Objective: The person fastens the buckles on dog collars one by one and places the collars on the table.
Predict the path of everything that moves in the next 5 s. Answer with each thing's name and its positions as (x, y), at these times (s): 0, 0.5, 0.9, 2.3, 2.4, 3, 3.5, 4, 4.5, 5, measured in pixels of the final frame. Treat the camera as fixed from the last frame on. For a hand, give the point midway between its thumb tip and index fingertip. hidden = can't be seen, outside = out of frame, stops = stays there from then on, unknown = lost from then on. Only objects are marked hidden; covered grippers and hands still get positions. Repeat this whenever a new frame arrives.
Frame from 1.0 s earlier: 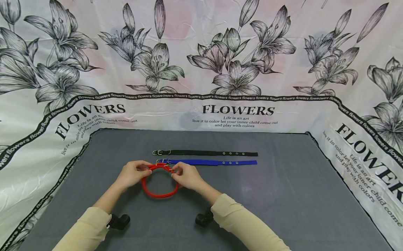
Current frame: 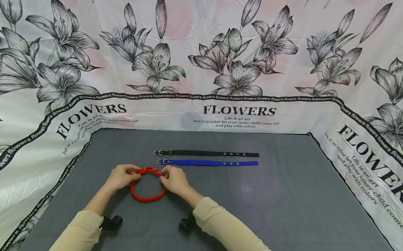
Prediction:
blue dog collar: (208, 162) (208, 162) (208, 162) (208, 162) (208, 162) (208, 163) (208, 163) (207, 162) (206, 157) (203, 156)
left hand: (145, 172) (144, 172) (146, 164) (176, 157) (177, 158) (176, 162) (175, 162) (174, 160) (173, 156) (168, 155)
right hand: (165, 174) (167, 174) (176, 166) (228, 159) (231, 160) (241, 163) (242, 164) (243, 162) (243, 158) (244, 158)

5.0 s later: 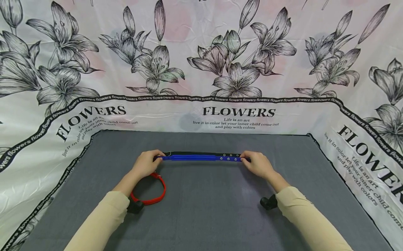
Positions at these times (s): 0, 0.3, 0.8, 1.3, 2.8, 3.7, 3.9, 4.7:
blue dog collar: (202, 158) (200, 158) (198, 160) (197, 163) (200, 183) (200, 189) (200, 190) (199, 194)
left hand: (167, 157) (164, 155) (162, 156) (164, 153) (176, 147) (184, 148) (186, 149) (194, 153)
right hand: (243, 159) (242, 159) (242, 156) (239, 152) (228, 147) (219, 151) (217, 153) (211, 159)

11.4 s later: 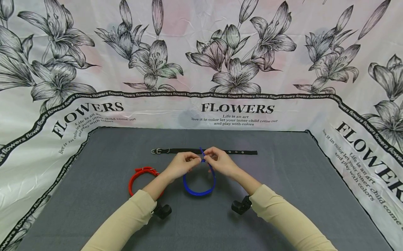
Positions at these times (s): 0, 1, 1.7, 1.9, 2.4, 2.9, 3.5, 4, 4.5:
blue dog collar: (199, 194) (197, 193) (195, 191) (195, 191) (194, 187) (195, 185) stops
left hand: (204, 159) (202, 155) (203, 155) (202, 155) (195, 148) (190, 144) (198, 148) (194, 146) (192, 144)

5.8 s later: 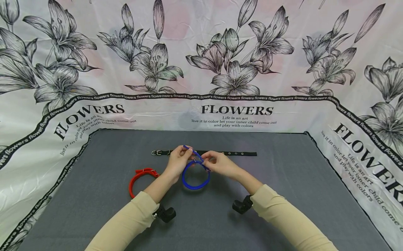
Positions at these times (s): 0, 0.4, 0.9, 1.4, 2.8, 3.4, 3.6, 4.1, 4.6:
left hand: (196, 148) (196, 148) (196, 148) (201, 156) stops
right hand: (206, 160) (205, 159) (204, 161) (205, 157) (203, 156) (207, 153) (207, 152) (206, 154) (206, 157)

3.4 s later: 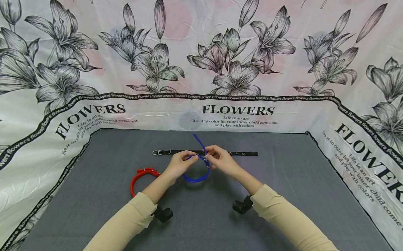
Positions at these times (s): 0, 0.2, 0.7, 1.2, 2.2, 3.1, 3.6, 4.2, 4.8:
blue dog collar: (195, 181) (196, 180) (196, 181) (196, 181) (196, 184) (198, 188) (195, 188) (191, 188) (191, 190)
left hand: (201, 155) (202, 155) (202, 155) (202, 155) (204, 156) (209, 160) (206, 160) (203, 159) (205, 162)
right hand: (208, 153) (208, 152) (207, 154) (207, 157) (208, 152) (208, 150) (210, 154) (211, 160) (210, 163)

